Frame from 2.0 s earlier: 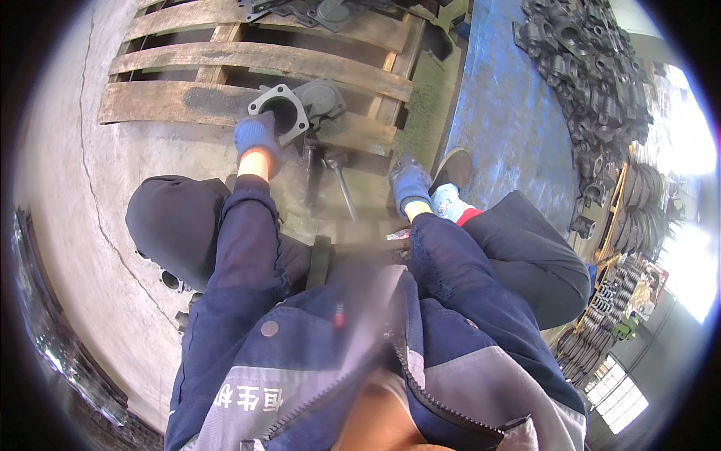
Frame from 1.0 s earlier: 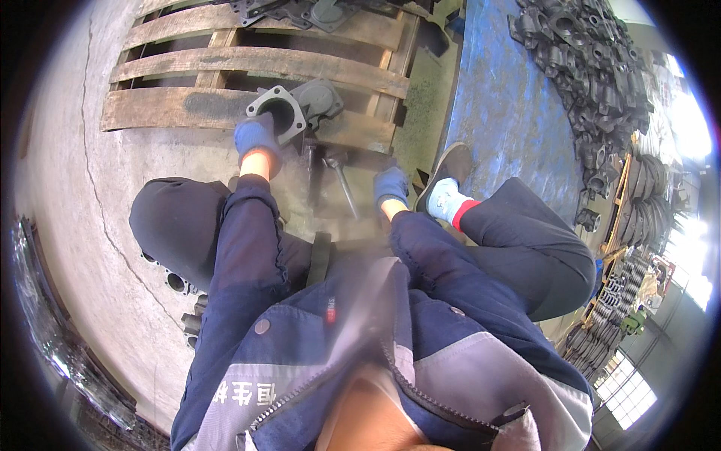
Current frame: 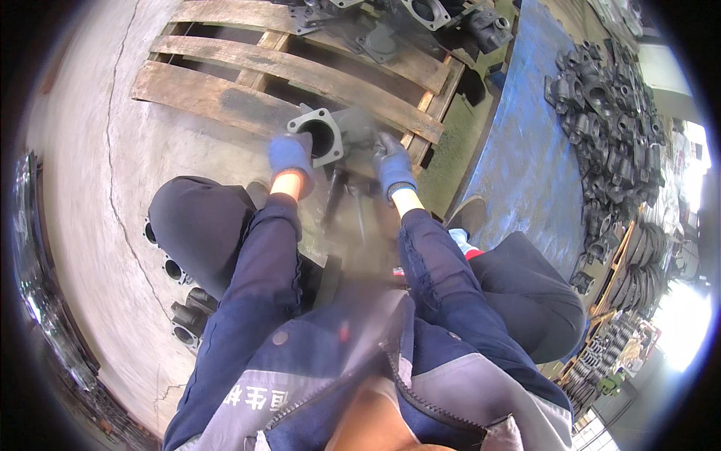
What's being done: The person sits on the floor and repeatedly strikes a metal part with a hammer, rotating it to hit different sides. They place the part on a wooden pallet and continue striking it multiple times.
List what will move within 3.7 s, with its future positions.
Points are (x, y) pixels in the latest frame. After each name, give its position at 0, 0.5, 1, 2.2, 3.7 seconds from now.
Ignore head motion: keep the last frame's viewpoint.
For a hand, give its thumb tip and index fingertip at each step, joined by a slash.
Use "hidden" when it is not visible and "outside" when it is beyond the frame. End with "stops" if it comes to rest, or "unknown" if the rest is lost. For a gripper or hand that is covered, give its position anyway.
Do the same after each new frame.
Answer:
small flat metal scraper: (375, 140) (374, 133) (365, 138) (372, 140) (403, 204)
right hand: (379, 148)/(379, 137) (375, 150)/(374, 133) (373, 156)/(371, 151) (370, 149)/(367, 141) (399, 208)/(399, 198)

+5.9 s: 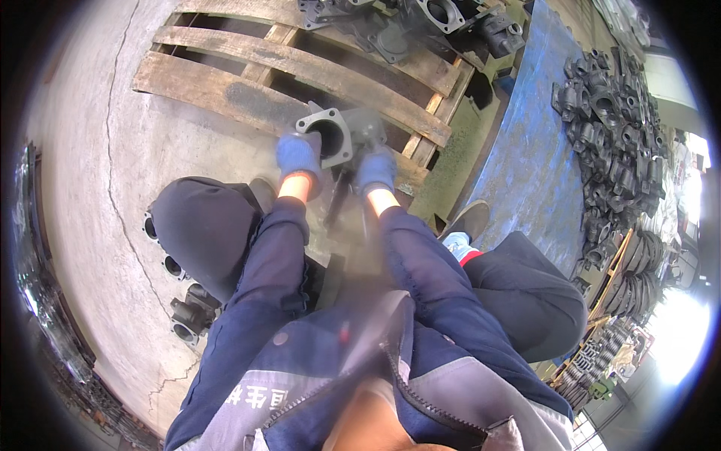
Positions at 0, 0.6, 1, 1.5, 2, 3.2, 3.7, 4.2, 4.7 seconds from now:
small flat metal scraper: (373, 139) (367, 139) (373, 138) (370, 135) (380, 137) (372, 149) (372, 145) (374, 141) (416, 156)
right hand: (365, 149)/(365, 143) (365, 149)/(361, 145) (370, 144)/(373, 144) (372, 138)/(374, 142) (379, 148)/(381, 144) (374, 160)/(372, 142) (373, 158)/(367, 141) (373, 155)/(370, 137) (409, 157)/(416, 158)

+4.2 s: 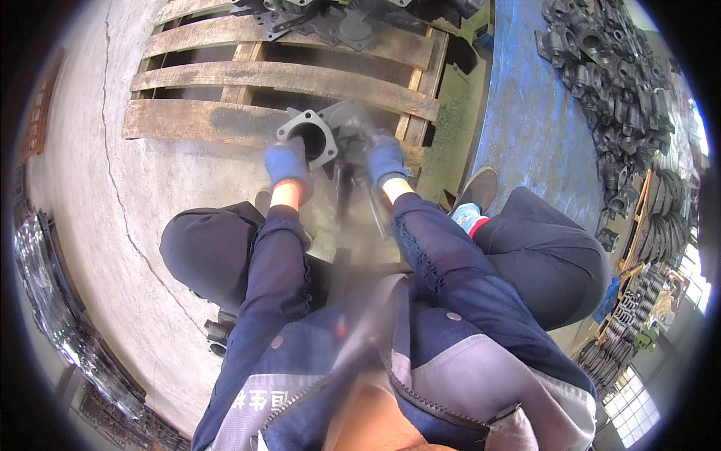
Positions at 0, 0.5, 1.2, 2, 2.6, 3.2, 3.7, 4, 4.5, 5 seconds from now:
dark grey flanged metal casting: (323, 132) (319, 124) (318, 123) (327, 130) (345, 102) (363, 107) (373, 124) (380, 129) (387, 102) (396, 110)
small flat metal scraper: (364, 131) (408, 136) (414, 124) stops
left hand: (301, 153)/(296, 143) (297, 146)/(294, 136) (300, 137)/(291, 143) (279, 130)/(293, 127) (296, 104)/(302, 113) (308, 95)/(316, 88) (330, 146)/(319, 120) (345, 117)/(329, 138) (325, 107)/(343, 92) (334, 104)/(356, 104)
right hand: (366, 145)/(359, 128) (402, 139)/(410, 138) (435, 106)/(439, 104) (367, 141)/(374, 151) (392, 102)/(378, 97) (431, 110)/(426, 103) (419, 105)/(409, 113) (413, 110)/(412, 127) (455, 100)/(439, 88) (474, 96)/(452, 110)

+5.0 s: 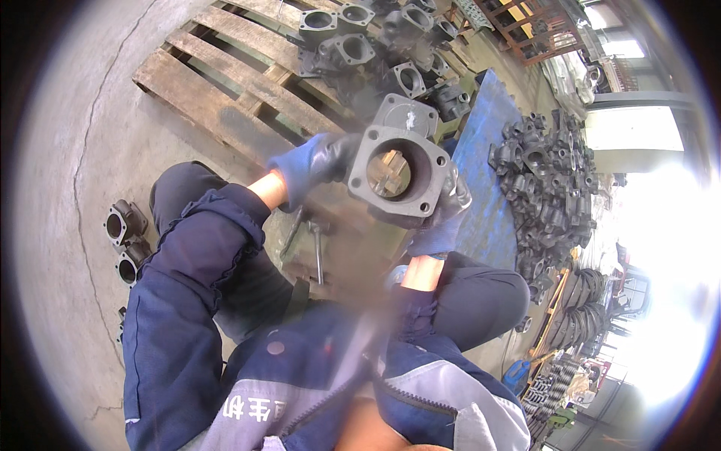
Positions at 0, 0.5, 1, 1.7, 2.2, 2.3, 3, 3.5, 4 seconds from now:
dark grey flanged metal casting: (397, 163) (410, 165) (411, 161) (396, 134) (371, 125) (362, 126) (344, 136) (369, 134) (324, 176)
small dark abrasive block: hidden hidden hidden (429, 196) (416, 166) (408, 166) (406, 165) (405, 164) (345, 208)
left hand: (363, 142)/(365, 152) (379, 152)/(372, 149) (378, 114)/(386, 145) (337, 155)/(343, 110) (318, 143)/(328, 113) (313, 149)/(322, 122) (332, 169)/(346, 150) (341, 151)/(353, 135) (300, 118)/(301, 147)
right hand: (449, 168)/(431, 175) (454, 182)/(446, 180) (463, 182)/(445, 172) (481, 185)/(445, 168) (402, 170)/(422, 148) (390, 170)/(422, 146) (333, 192)/(392, 157) (387, 160)/(402, 150) (364, 182)/(358, 187)

